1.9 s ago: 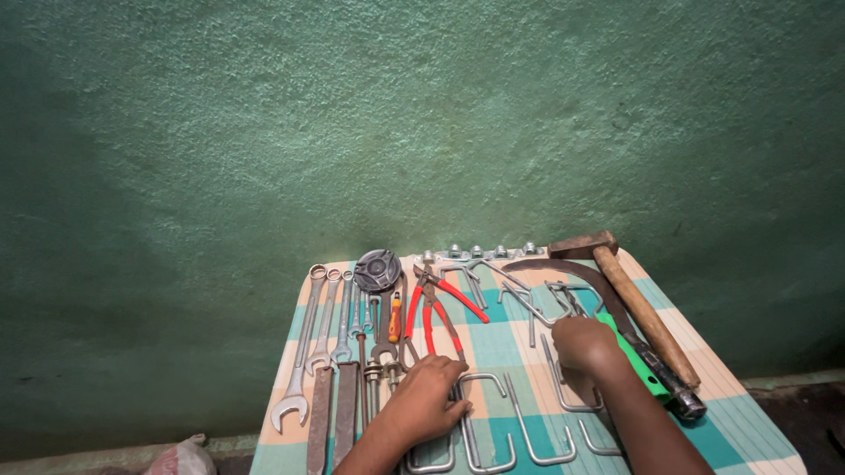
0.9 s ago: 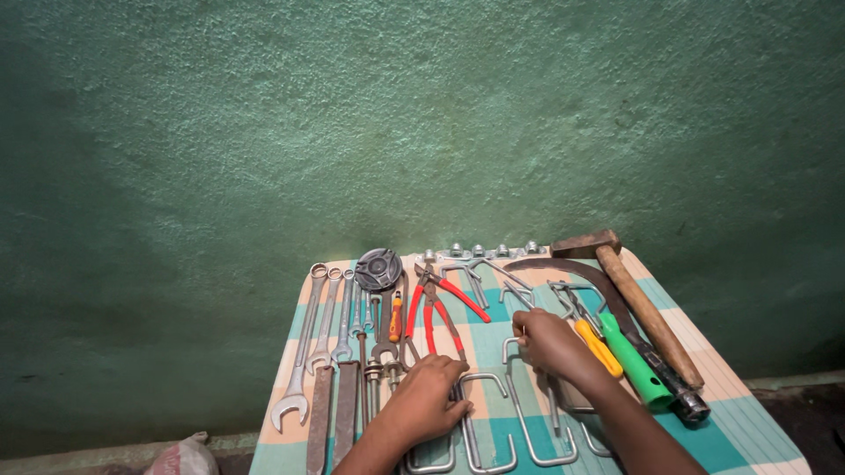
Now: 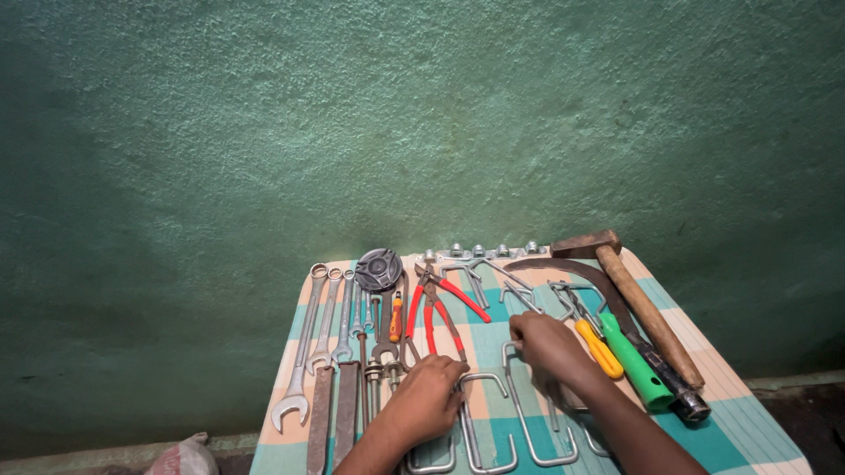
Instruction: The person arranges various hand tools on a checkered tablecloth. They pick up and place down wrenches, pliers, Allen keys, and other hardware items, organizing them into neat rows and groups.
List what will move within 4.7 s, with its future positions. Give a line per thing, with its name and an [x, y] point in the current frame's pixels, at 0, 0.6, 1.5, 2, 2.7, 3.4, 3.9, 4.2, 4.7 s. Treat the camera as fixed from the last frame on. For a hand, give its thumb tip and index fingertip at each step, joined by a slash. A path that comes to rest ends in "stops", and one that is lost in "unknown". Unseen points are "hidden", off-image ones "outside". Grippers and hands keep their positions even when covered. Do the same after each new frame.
bent steel J-bolt: [548, 388] [543, 352] [563, 397] [563, 400] [538, 363] [494, 376] [493, 335] [527, 362] [526, 395]
right hand: [522, 346]/[522, 341] [543, 312]/[528, 299] [521, 364]/[526, 354] [537, 393]/[536, 385] [523, 349]/[516, 335] [502, 370]/[486, 371] [513, 319]/[505, 304] [522, 324]/[520, 327] [517, 357]/[528, 358]

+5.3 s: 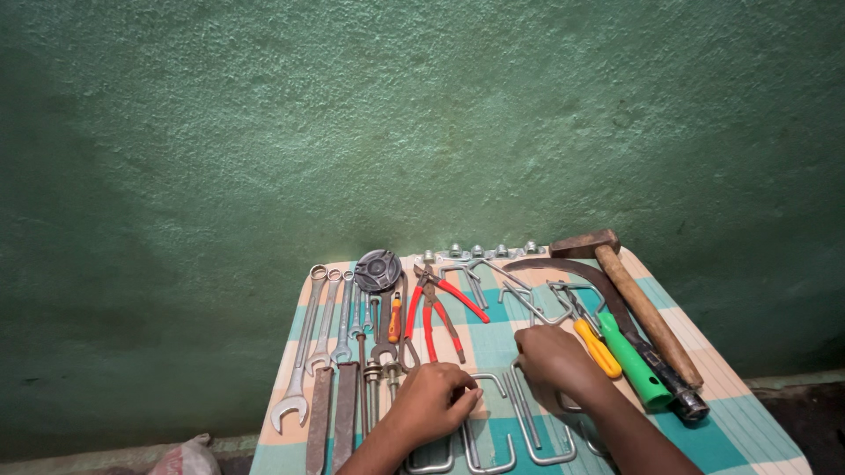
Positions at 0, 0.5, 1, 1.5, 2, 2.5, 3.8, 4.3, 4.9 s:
bent steel J-bolt: [564, 402] [564, 402] [564, 402] [564, 402] [556, 386] [573, 319] [569, 357] [575, 346] [550, 342]
right hand: [520, 362]/[527, 357] [525, 360]/[525, 357] [522, 358]/[523, 352] [553, 328]/[565, 327] [549, 349]/[557, 342] [578, 330]/[578, 329] [585, 328]/[580, 327] [605, 323]/[605, 311] [567, 309]/[547, 299]

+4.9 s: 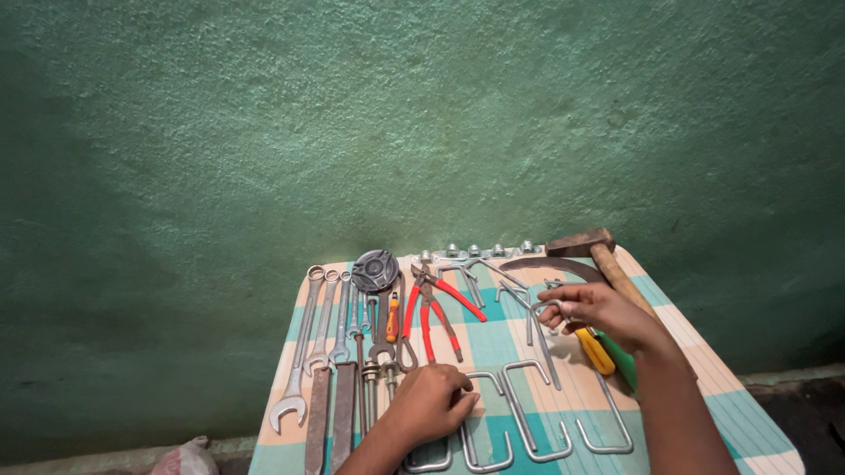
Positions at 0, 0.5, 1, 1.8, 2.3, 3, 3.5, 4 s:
bent steel J-bolt: [543, 343] [566, 343] [597, 389] [587, 371] [586, 372] [593, 392] hidden hidden
left hand: [472, 398]/[463, 396] [472, 400]/[464, 398] [471, 400]/[462, 398] [471, 402]/[462, 397] [473, 400]/[462, 397] [472, 396]/[466, 383] [515, 397]/[499, 380] [511, 390]/[499, 371]
right hand: [561, 309]/[542, 299] [552, 301]/[548, 304] [551, 346]/[550, 343] [586, 386]/[606, 382] [595, 385]/[603, 389] [579, 324]/[582, 323] [556, 328]/[551, 325] [529, 333]/[530, 330]

